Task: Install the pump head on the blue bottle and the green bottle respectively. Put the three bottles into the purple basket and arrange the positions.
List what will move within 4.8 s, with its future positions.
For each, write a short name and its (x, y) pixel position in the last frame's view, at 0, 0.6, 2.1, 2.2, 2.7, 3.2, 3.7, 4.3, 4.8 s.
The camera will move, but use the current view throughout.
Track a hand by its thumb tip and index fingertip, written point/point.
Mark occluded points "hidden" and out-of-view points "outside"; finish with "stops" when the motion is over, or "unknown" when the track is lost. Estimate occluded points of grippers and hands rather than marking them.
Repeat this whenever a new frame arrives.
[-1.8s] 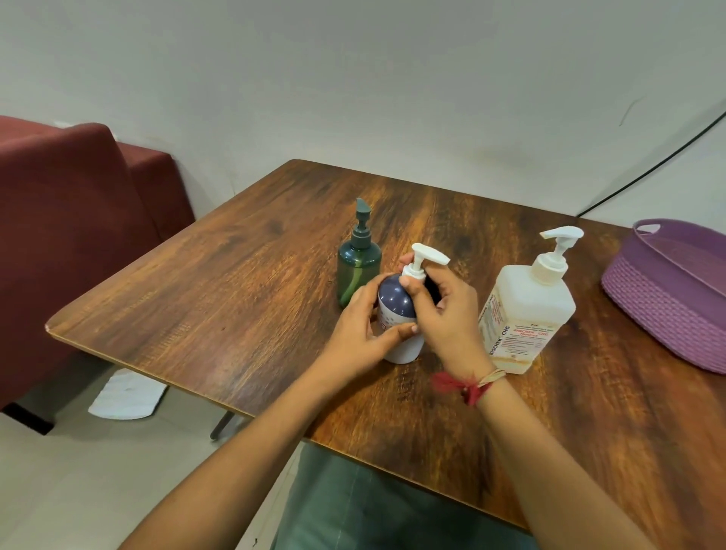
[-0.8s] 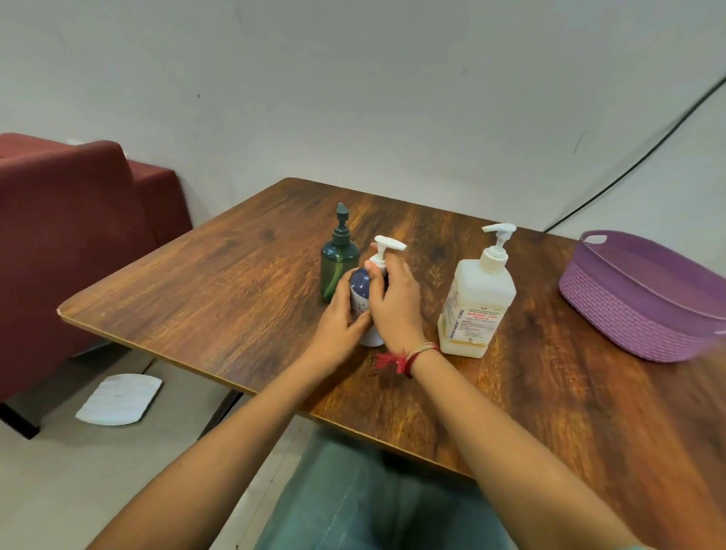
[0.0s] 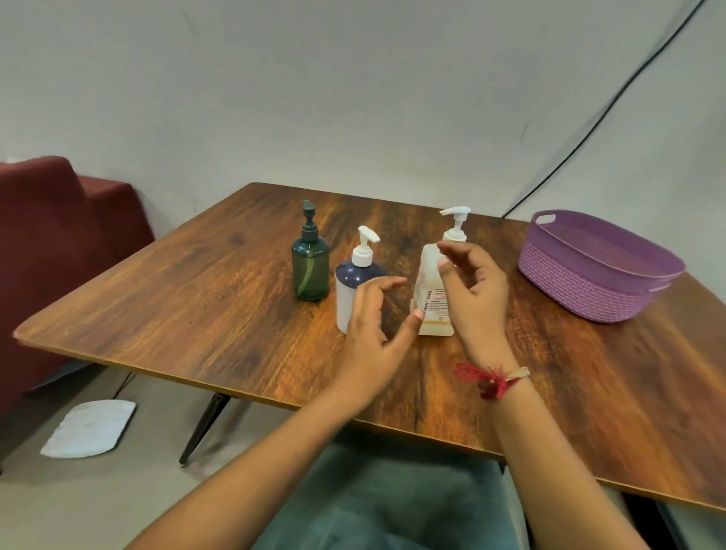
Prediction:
blue and white pump bottle: (355, 286) (355, 286) (355, 286) (355, 286) (355, 286) (355, 286) (355, 286) (355, 286) (370, 268)
white square pump bottle: (434, 286) (448, 282) (520, 203) (535, 211) (534, 249) (540, 257) stops
left hand: (420, 309)/(407, 279) (467, 297)/(427, 258) (538, 221)/(503, 181) (551, 231)/(521, 187) (522, 269)/(513, 226) (518, 267)/(500, 227) (515, 242)/(502, 211) (394, 298)/(337, 231) (386, 287)/(367, 244)
right hand: (444, 258)/(441, 240) (550, 253)/(569, 237) (561, 217)/(576, 190) (554, 207)/(573, 165) (530, 256)/(539, 216) (536, 269)/(546, 233) (554, 238)/(580, 213) (379, 282)/(385, 249) (359, 280)/(378, 227)

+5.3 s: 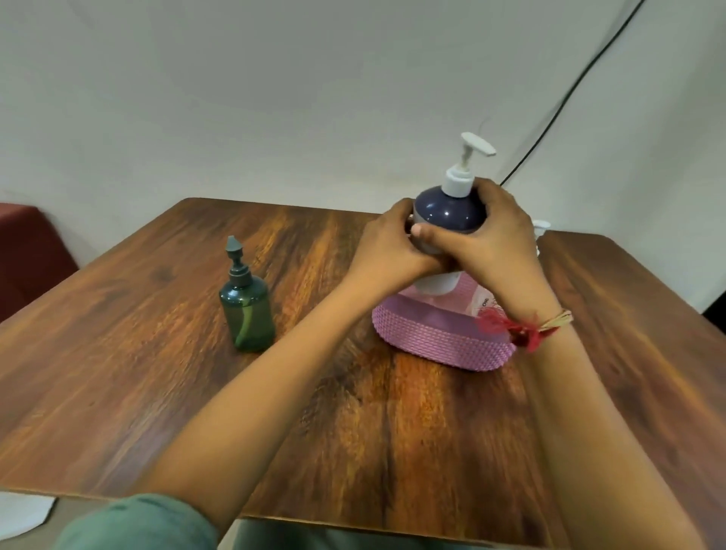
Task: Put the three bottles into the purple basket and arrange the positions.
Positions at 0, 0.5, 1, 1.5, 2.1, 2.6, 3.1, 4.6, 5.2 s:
blue and white pump bottle: (447, 225) (442, 271) (438, 280) (452, 289) (463, 291) (456, 291) stops
green pump bottle: (246, 307) (246, 307) (246, 307) (246, 307) (246, 307) (246, 307) (249, 301) (412, 274) (404, 276)
left hand: (463, 254)/(433, 214) (435, 302)/(439, 247) (430, 301)/(435, 262) (458, 306)/(449, 272) (463, 304)/(452, 253) (329, 288)/(312, 250) (267, 310)/(240, 289) (428, 287)/(406, 249) (427, 289)/(398, 243)
right hand: (413, 225)/(449, 184) (422, 279)/(437, 254) (421, 285)/(438, 270) (551, 263)/(549, 266) (561, 274)/(561, 264) (340, 287)/(341, 269) (251, 314)/(269, 268) (463, 261)/(458, 255) (514, 267)/(520, 256)

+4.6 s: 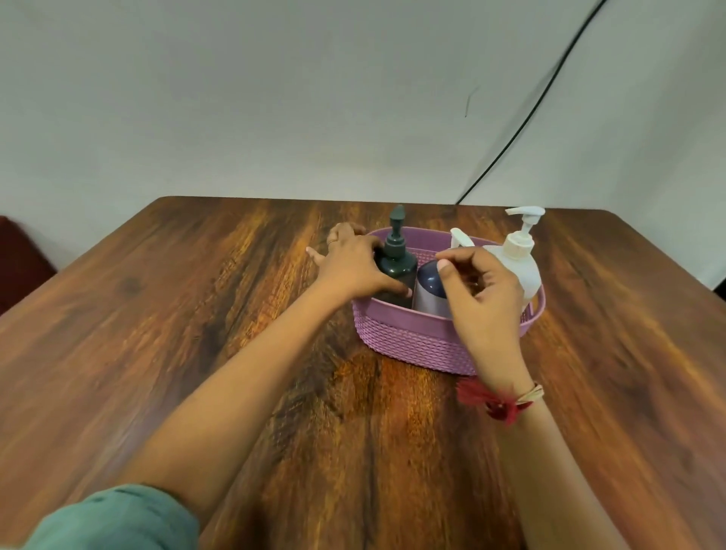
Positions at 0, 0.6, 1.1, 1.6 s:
white square pump bottle: (516, 270) (516, 270) (505, 283) (505, 284)
left hand: (411, 286)/(387, 244) (409, 289)/(378, 237) (406, 301)/(385, 260) (406, 299)/(382, 254)
right hand: (444, 259)/(438, 254) (503, 263)/(510, 250) (488, 292)/(506, 246) (489, 303)/(505, 249)

